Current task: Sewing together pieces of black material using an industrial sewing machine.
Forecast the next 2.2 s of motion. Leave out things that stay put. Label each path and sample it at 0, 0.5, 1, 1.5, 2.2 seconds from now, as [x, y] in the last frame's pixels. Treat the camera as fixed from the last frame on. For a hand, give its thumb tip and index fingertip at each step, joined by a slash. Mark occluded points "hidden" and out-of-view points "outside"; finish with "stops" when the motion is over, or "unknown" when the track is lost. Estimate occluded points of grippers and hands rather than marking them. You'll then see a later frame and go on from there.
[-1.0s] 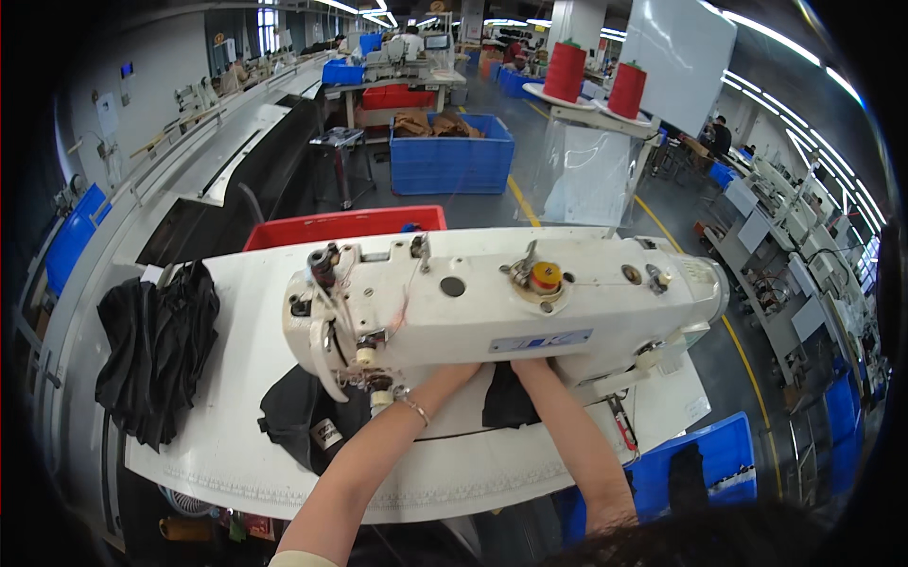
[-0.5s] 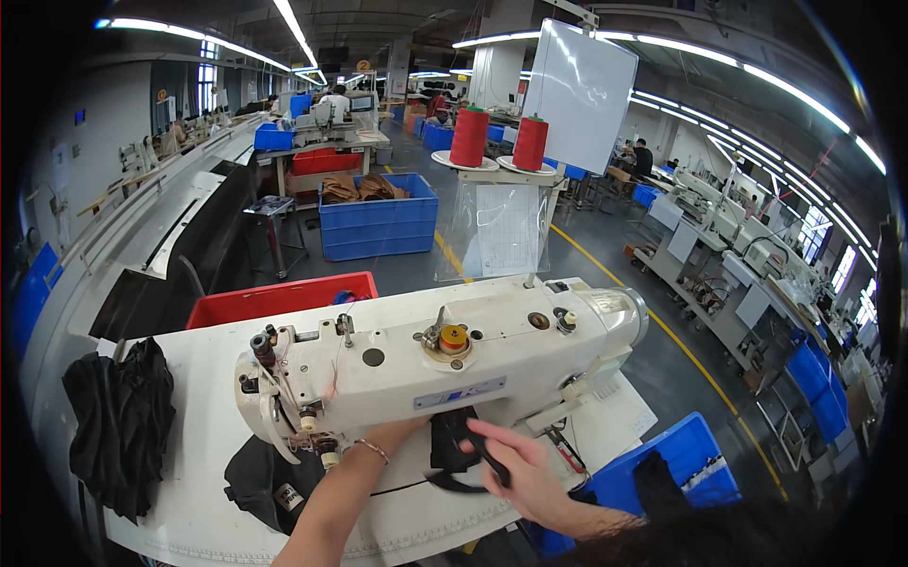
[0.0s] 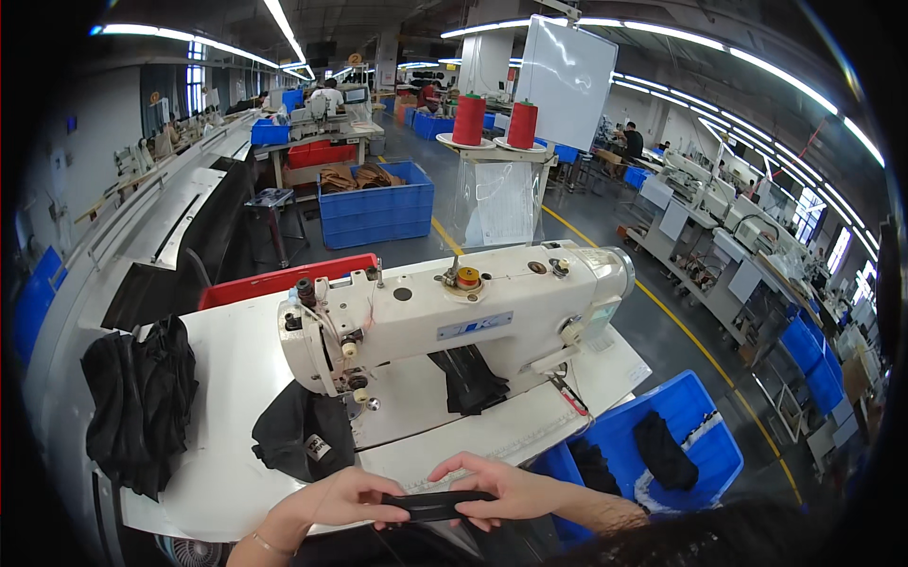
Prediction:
narrow black fabric strip: [437, 503] [353, 497] [368, 508] [368, 535] [369, 551]
left hand: [408, 521]/[415, 518] [354, 511]/[338, 482] [360, 516]/[357, 503] [189, 517]/[191, 511] [336, 509]/[348, 508]
right hand: [459, 513]/[430, 486] [371, 503]/[368, 492] [384, 512]/[376, 494] [600, 452]/[587, 449] outside/[376, 557]

